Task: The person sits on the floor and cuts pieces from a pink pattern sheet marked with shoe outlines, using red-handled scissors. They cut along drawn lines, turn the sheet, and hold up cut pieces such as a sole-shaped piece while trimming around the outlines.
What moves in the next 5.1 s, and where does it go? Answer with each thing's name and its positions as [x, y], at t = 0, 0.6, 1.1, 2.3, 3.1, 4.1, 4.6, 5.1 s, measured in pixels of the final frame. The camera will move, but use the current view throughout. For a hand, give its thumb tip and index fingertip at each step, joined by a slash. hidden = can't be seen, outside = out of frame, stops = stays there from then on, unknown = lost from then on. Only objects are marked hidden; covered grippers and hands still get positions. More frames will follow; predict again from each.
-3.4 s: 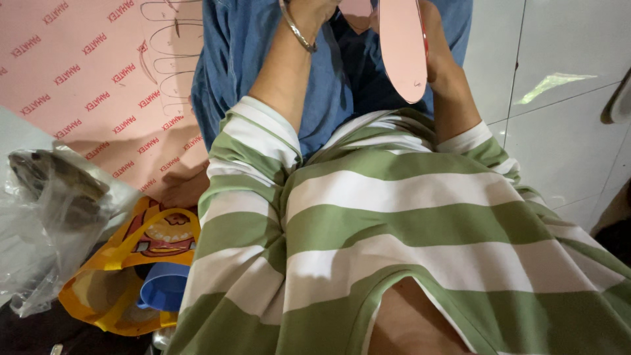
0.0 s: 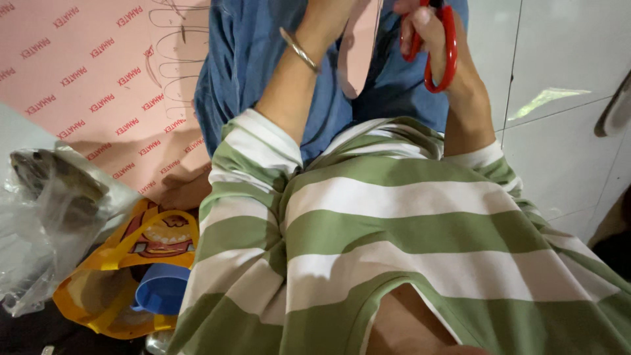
red-handled scissors: [432, 25] [438, 60] [439, 69] [496, 52] [439, 64] [427, 69] [426, 69] [422, 66]
pink sole-shaped cutout: hidden hidden hidden hidden [265, 36] [276, 57] [267, 57] hidden
right hand: [423, 13]/[402, 21] [446, 86]/[405, 58] [458, 91]/[413, 72] [486, 29]/[471, 33] [444, 85]/[402, 55] [444, 83]/[397, 78] [452, 84]/[401, 88] [444, 84]/[399, 87]

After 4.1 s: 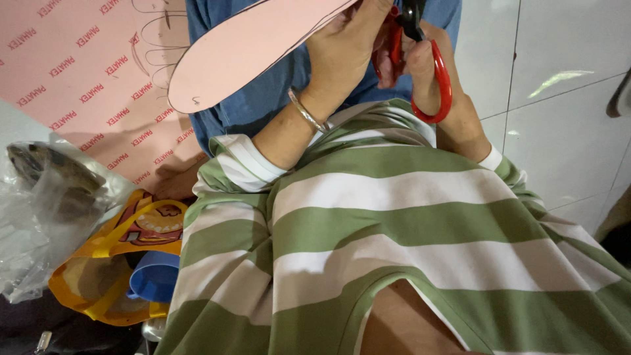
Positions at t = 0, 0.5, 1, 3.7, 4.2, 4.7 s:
red-handled scissors: [416, 44] [415, 44] [411, 41] [402, 47] [399, 49] [414, 22]
left hand: outside/[388, 10] [380, 1]/outside outside/[370, 13] unknown
right hand: [432, 57]/[388, 57] [439, 57]/[392, 67] [432, 58]/[391, 67] [408, 38]/[388, 72] [406, 37]/[391, 77] [394, 12]/[391, 27]

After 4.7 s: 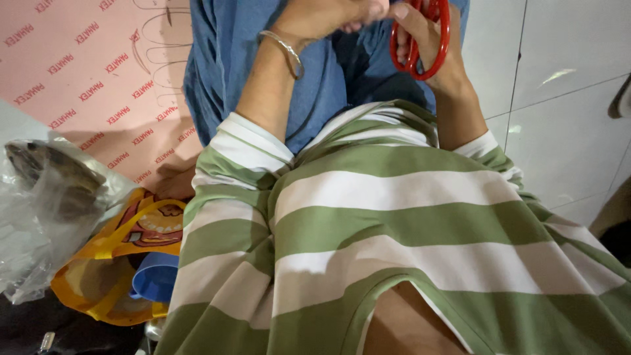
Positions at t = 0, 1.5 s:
red-handled scissors: [419, 22] [478, 8]
right hand: [400, 11]/[396, 26] outside

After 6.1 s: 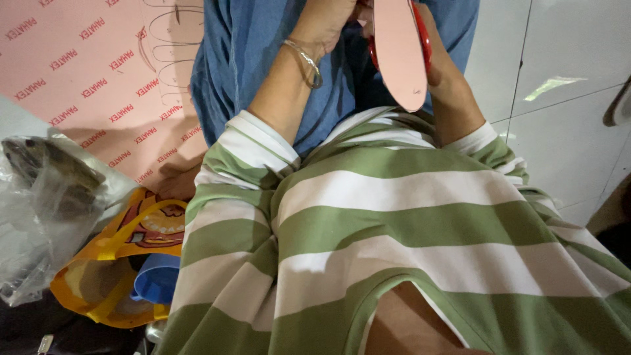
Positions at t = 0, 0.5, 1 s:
red-handled scissors: [423, 35] [429, 17] [520, 62]
right hand: [375, 32]/[373, 29] [394, 22]/[393, 22] [512, 52]/[501, 61]

